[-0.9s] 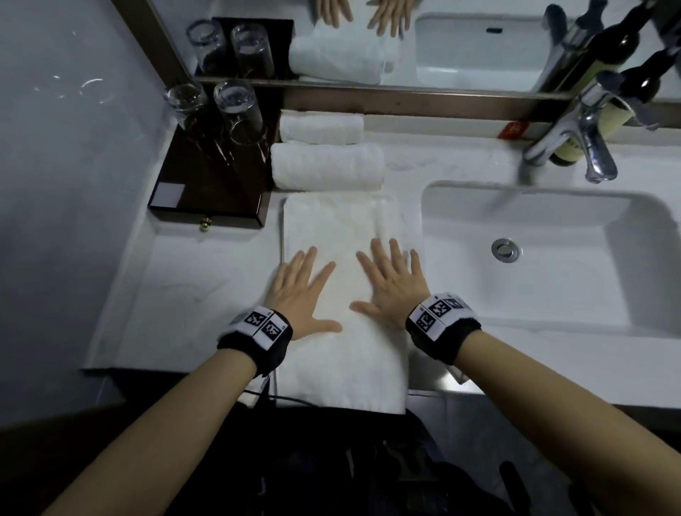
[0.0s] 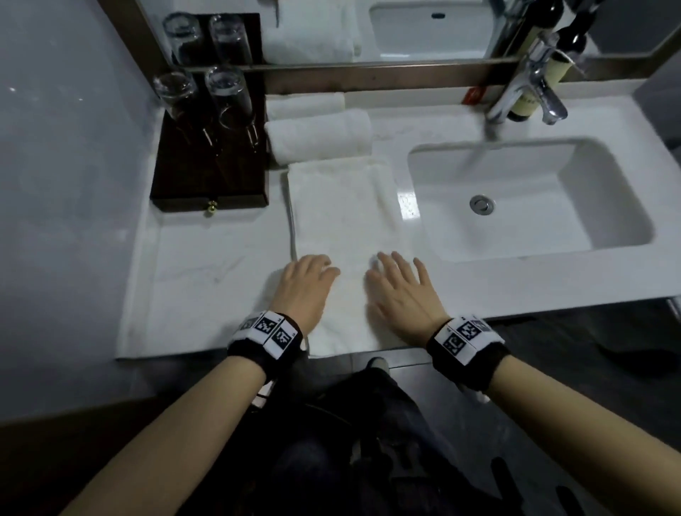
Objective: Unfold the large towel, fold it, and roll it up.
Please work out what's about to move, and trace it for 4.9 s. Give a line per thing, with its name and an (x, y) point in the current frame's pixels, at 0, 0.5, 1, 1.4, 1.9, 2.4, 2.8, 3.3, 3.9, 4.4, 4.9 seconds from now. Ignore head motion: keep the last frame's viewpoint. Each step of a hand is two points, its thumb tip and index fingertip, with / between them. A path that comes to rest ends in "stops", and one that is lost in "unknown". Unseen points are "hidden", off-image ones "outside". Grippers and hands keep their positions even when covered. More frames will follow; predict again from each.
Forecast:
large white towel: (345, 253) (346, 253) (352, 243) (353, 241) (354, 240) (353, 239) (353, 233) (350, 242) (351, 235) (351, 238) (357, 241)
left hand: (323, 287)/(338, 266) (326, 340)/(350, 305) (346, 336)/(352, 300) (342, 308)/(347, 294) (336, 285)/(315, 280) (348, 308)/(351, 289) (320, 306)/(337, 277) (338, 276)/(335, 267) (331, 293)/(345, 283) (332, 296)/(339, 271) (328, 263)/(338, 246)
right hand: (372, 303)/(371, 268) (405, 323)/(373, 293) (403, 310)/(402, 302) (396, 281)/(403, 271) (400, 280)/(405, 266) (405, 304)/(395, 300) (396, 295)/(399, 280) (395, 269)/(395, 255) (396, 272)/(390, 267) (404, 287)/(383, 261) (388, 254)/(382, 240)

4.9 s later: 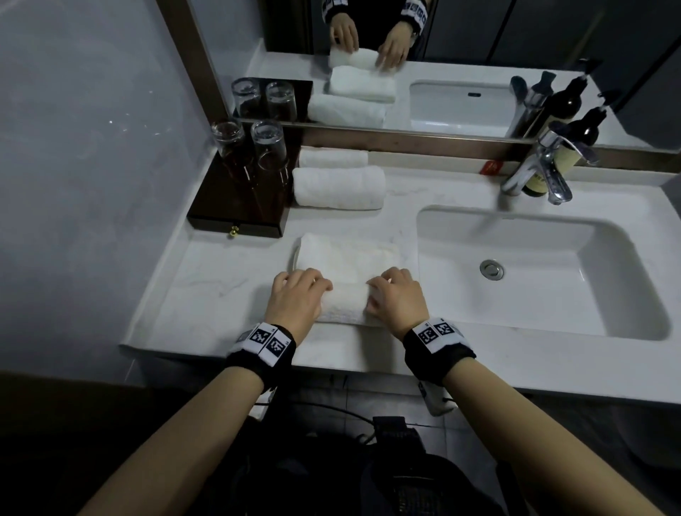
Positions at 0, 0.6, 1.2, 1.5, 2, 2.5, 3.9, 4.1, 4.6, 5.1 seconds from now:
large white towel: (347, 282) (343, 281) (348, 271) (347, 269) (342, 251) (337, 236) (341, 190) stops
left hand: (315, 297)/(328, 283) (320, 313)/(330, 277) (318, 308)/(331, 266) (316, 289)/(337, 260) (317, 268)/(329, 245) (323, 254)/(326, 226) (326, 194)/(336, 186) (328, 193)/(335, 186) (304, 213)/(325, 188) (305, 189)/(319, 185)
right hand: (374, 299)/(372, 286) (374, 326)/(362, 296) (364, 308)/(363, 275) (365, 307)/(359, 269) (359, 268)/(349, 242) (348, 245)/(353, 224) (349, 212)/(351, 183) (350, 208)/(349, 186) (370, 208)/(355, 183) (372, 197)/(355, 180)

